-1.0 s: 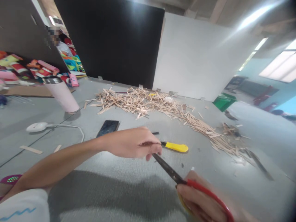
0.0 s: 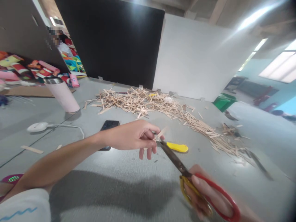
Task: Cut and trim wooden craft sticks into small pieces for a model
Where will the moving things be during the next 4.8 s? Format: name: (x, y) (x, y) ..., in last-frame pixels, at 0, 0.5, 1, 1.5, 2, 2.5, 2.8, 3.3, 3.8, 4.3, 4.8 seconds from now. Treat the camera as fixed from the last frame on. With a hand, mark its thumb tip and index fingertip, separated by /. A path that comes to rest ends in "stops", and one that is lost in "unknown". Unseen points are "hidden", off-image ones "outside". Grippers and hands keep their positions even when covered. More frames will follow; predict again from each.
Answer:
notched wooden craft stick: (159, 135) (158, 127) (162, 138) (161, 137) (161, 138) (161, 142) (160, 141) (158, 139) (157, 140) (157, 142) (160, 141)
left hand: (161, 145)/(163, 145) (161, 136)/(158, 139) (162, 146)/(159, 152) (160, 143)/(161, 147) (160, 143)/(156, 145) (157, 145)/(155, 150) (157, 144)/(156, 149) (159, 137)/(155, 139) (162, 135)/(157, 144) (161, 137)/(157, 146) (162, 136)/(161, 141)
right hand: (191, 175)/(194, 201) (187, 174)/(195, 201) (183, 176)/(203, 209) (182, 170)/(201, 202) (185, 170)/(198, 202) (183, 169)/(203, 203) (184, 168)/(202, 200) (189, 175)/(197, 200) (184, 181)/(192, 197) (182, 181)/(193, 195) (177, 182)/(203, 199)

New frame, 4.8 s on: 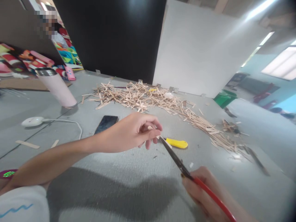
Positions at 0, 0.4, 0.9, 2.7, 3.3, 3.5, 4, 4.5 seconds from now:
notched wooden craft stick: (160, 138) (158, 140) (157, 140) (154, 145) (153, 146) (153, 146) (155, 142) (158, 136)
left hand: (163, 132)/(161, 137) (162, 130)/(156, 142) (162, 132)/(153, 145) (160, 138)/(150, 147) (158, 138)/(149, 148) (159, 137)/(148, 146) (159, 133)/(151, 143) (158, 129)/(159, 134)
right hand: (177, 179)/(202, 195) (194, 180)/(194, 193) (182, 182)/(195, 199) (177, 183)/(192, 195) (176, 181)/(206, 217) (178, 179)/(202, 213) (185, 175)/(199, 203) (188, 173)/(196, 197)

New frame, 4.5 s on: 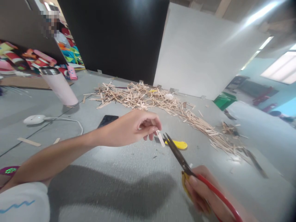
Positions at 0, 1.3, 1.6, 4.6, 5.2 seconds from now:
notched wooden craft stick: (159, 136) (159, 139) (159, 139) (154, 147) (153, 146)
left hand: (158, 129)/(159, 134) (163, 133)/(161, 135) (163, 133)/(161, 136) (159, 140)/(167, 140) (158, 141)/(167, 141)
right hand: (188, 173)/(195, 197) (177, 177)/(200, 196) (177, 176)/(202, 199) unknown

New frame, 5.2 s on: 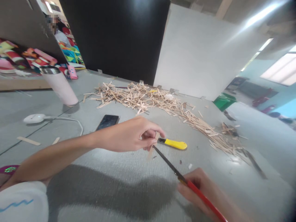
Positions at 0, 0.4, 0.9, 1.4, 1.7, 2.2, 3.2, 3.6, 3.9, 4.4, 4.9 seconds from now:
scissors with red and yellow handles: hidden hidden (189, 173) (175, 173) (172, 169) (171, 158) (169, 159) (169, 160) (169, 158) (174, 148) (187, 140)
notched wooden craft stick: (153, 146) (153, 147) (154, 145) (153, 125) (159, 129) (164, 134) (183, 153) (181, 144) (179, 134) (159, 106) (163, 155)
left hand: (158, 141)/(167, 141) (156, 143)/(167, 143) (158, 141)/(166, 144) (155, 120)/(162, 122) (160, 127)/(159, 126) (163, 135)/(165, 134) (169, 155)/(165, 159) (163, 148)/(167, 160) (163, 142)/(165, 147) (156, 114)/(160, 113) (162, 151)/(160, 152)

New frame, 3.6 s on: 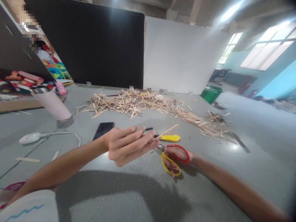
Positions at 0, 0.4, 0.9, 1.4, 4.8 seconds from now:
scissors with red and yellow handles: (166, 153) (166, 151) (169, 142) (180, 132) (182, 134)
notched wooden craft stick: (166, 132) (166, 126) (147, 105) (159, 148) hidden
left hand: (152, 138)/(157, 147) (153, 134)/(156, 139) (145, 112)/(149, 111) (157, 146)/(156, 147) (136, 117)/(136, 114)
right hand: (163, 147)/(171, 166) (161, 145)/(168, 163) (167, 136)/(170, 148) (175, 127)/(177, 139) (186, 121)/(187, 118)

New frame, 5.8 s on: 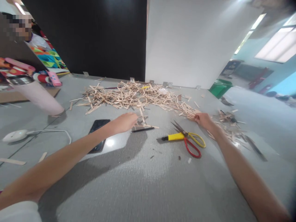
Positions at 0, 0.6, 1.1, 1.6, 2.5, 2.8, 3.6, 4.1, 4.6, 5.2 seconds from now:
star-shaped cluster of craft sticks: (142, 117) (129, 117) stops
flat wooden craft stick: hidden hidden hidden (163, 106) (151, 116) (151, 116) (143, 105) (142, 123) (145, 123) (145, 123)
black pen: (142, 129) (142, 129) (142, 129) (142, 129) (142, 129) (142, 129) (142, 129) (142, 129) (142, 132) (141, 136)
left hand: (138, 122)/(138, 124) (127, 107)/(129, 108) (133, 110)/(133, 109) (137, 110)/(138, 110) (148, 111)/(148, 116) (148, 112)/(149, 118) (142, 107)/(145, 114) (143, 123)/(143, 125) unknown

